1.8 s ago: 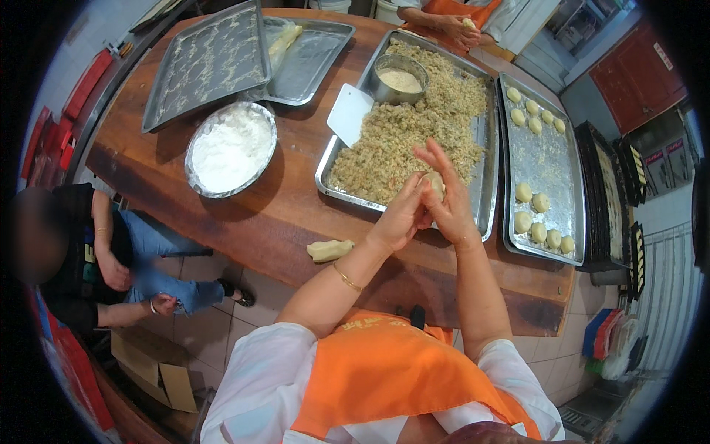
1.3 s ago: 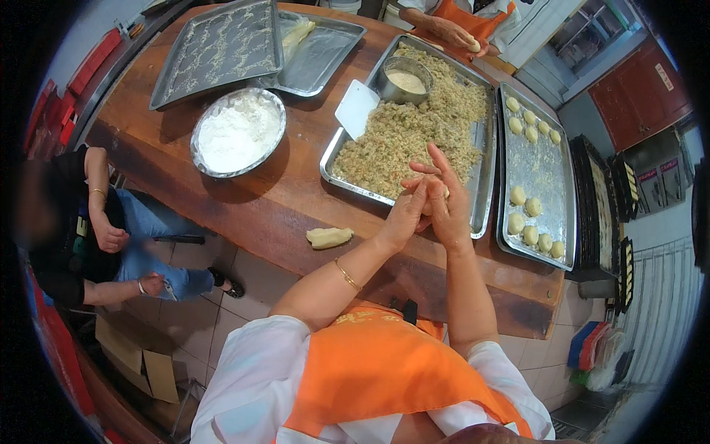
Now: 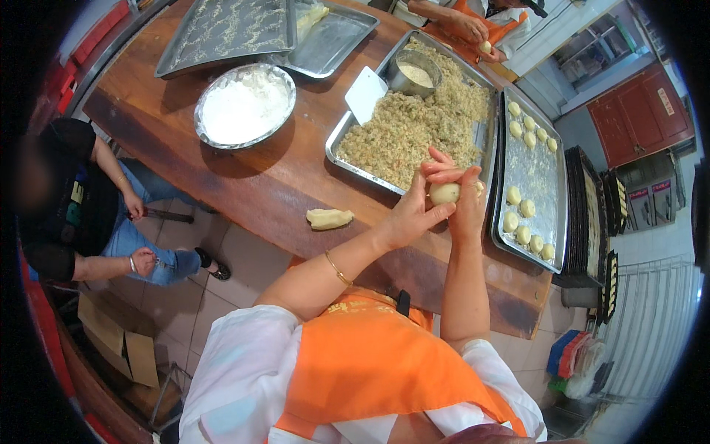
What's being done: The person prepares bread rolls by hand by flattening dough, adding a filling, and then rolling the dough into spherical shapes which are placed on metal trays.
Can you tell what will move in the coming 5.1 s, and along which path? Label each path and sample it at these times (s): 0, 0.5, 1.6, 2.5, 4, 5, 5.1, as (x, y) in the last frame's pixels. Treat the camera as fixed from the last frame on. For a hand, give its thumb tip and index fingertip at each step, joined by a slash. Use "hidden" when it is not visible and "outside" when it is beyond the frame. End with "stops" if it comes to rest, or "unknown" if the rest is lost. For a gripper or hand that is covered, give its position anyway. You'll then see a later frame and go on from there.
filled dough ball: (445, 194) (444, 198) (423, 188) (430, 201) (381, 247) (384, 233) (403, 240)
left hand: (443, 188)/(452, 174) (437, 187)/(446, 187) (410, 165)/(430, 174) (435, 186)/(443, 188) (410, 226)/(409, 207) (384, 217)/(393, 220) (391, 213)/(408, 223)
right hand: (479, 171)/(430, 170) (480, 172)/(425, 172) (445, 192)/(448, 187) (451, 197)/(453, 196) (445, 266)/(446, 260) (416, 262)/(432, 238) (406, 257)/(426, 225)

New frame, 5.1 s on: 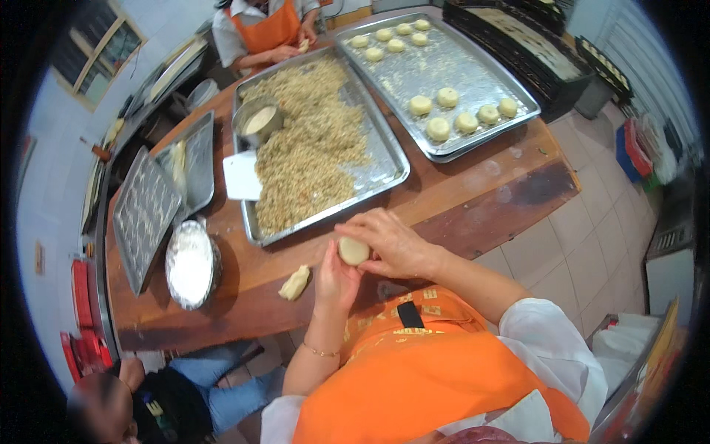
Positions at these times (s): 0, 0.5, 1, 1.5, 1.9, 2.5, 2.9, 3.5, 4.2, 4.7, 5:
filled dough ball: (354, 249) (448, 123) (475, 94) (468, 97) stops
piece of pale dough: (295, 283) (295, 283) (295, 283) (300, 279) (312, 278) (318, 280) (323, 272) (339, 281) (348, 282) (354, 283) (360, 284)
left hand: (327, 239)/(352, 229) (349, 204)/(371, 196) (314, 237)/(328, 233) (299, 287)/(283, 269) (317, 288)/(307, 275) (322, 273)/(311, 262) (325, 283)/(318, 269) (334, 277)/(327, 271) (376, 255)/(361, 222) (369, 233)/(358, 209) (364, 257)/(347, 230)
right hand: (366, 261)/(347, 226) (446, 138)/(445, 108) (479, 94)/(475, 77) (416, 234)/(410, 224) (367, 256)/(356, 242) (329, 287)/(319, 269) (345, 274)/(327, 258) (412, 253)/(407, 246) (365, 224)/(355, 220) (383, 225)/(373, 223) (393, 227)/(386, 223)

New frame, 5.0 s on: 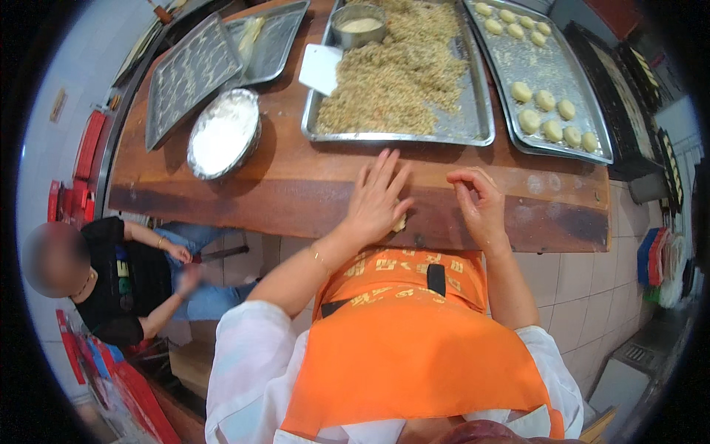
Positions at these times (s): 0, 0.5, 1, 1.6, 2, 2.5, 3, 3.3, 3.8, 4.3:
piece of pale dough: (396, 222) (376, 201) (374, 192) (365, 192) (359, 192) (359, 193) (359, 193) (358, 193) (365, 193) (360, 178)
left hand: (410, 198)/(407, 163) (374, 204)/(372, 193) (382, 188)/(383, 177) (376, 182)/(374, 163) (371, 182)/(372, 169) (371, 182)/(373, 170) (371, 184)/(373, 172) (369, 184)/(372, 173) (379, 187)/(383, 175) (369, 158)/(376, 149)
right hand: (459, 181)/(455, 174) (434, 94)/(444, 69) (428, 100)/(428, 87) (433, 80)/(439, 81) (427, 47)/(424, 60) (427, 43)/(433, 65) (442, 42)/(431, 55) (447, 43)/(444, 63) (441, 40)/(429, 56) (436, 53)/(432, 68)

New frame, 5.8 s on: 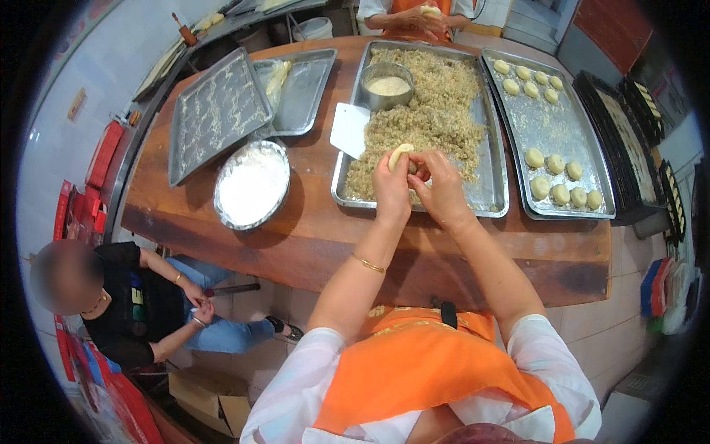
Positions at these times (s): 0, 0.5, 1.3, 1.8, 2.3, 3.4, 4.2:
piece of pale dough: (401, 158) (402, 159) (414, 165) (421, 177) (391, 183) (422, 205) (440, 207)
left hand: (404, 154)/(406, 147) (380, 139)/(403, 136) (389, 144)/(402, 145) (403, 160)/(415, 161) (374, 167)/(388, 166) (404, 183)/(419, 186) (429, 179)/(440, 181)
right hand: (411, 177)/(413, 162) (418, 148)/(419, 126) (407, 167)/(402, 140) (414, 180)/(405, 153) (430, 159)/(426, 136) (468, 179)/(462, 165) (444, 204)/(441, 172)

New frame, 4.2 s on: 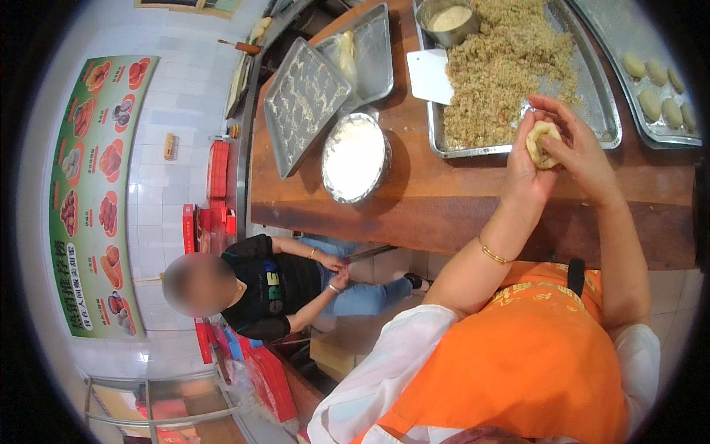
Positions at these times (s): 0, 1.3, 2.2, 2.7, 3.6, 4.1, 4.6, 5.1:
piece of pale dough: (544, 144) (525, 144) (518, 151) (519, 159) (519, 167) (527, 171) (520, 174) (523, 179)
left hand: (525, 111)/(538, 111) (502, 132)/(523, 112) (501, 148)/(522, 120) (493, 142)/(524, 126) (495, 155)/(533, 149) (517, 165)/(536, 138) (512, 181)/(524, 133) (510, 181)/(536, 144)
right hand: (546, 140)/(533, 101) (508, 160)/(496, 122) (489, 162)/(479, 108) (488, 163)/(480, 138) (508, 162)/(479, 134) (526, 141)/(488, 150) (537, 136)/(489, 148) (539, 127)/(486, 156)

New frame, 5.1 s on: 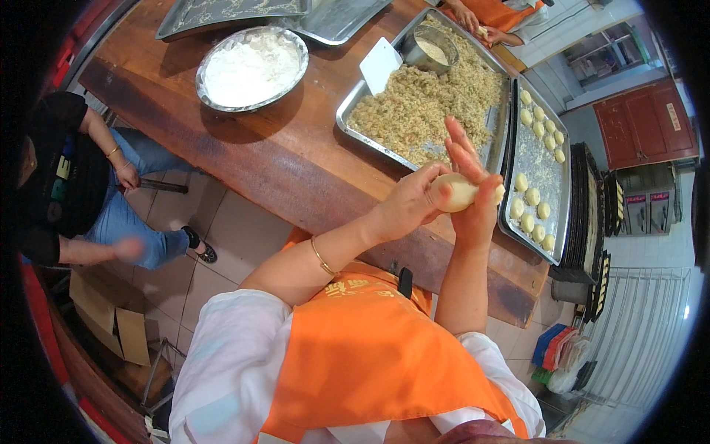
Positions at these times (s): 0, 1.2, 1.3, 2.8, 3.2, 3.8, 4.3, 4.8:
piece of pale dough: (453, 192) (435, 173) (435, 172) (425, 171) (393, 185) (338, 196) (319, 200) hidden
small lumpy dough scrap: hidden (472, 170) (472, 169) (458, 170) (422, 186) (365, 207) stops
left hand: (447, 187)/(458, 176) (425, 155)/(437, 158) (423, 155)/(436, 157) (414, 145)/(437, 159) (402, 198)/(411, 168) (343, 172)/(345, 167) (346, 166)/(327, 135) unknown
right hand: (505, 171)/(441, 158) (454, 162)/(460, 164) (454, 163)/(460, 164) (447, 177)/(450, 166) (417, 193)/(414, 179) (403, 201)/(404, 181) (416, 211)/(415, 202) unknown

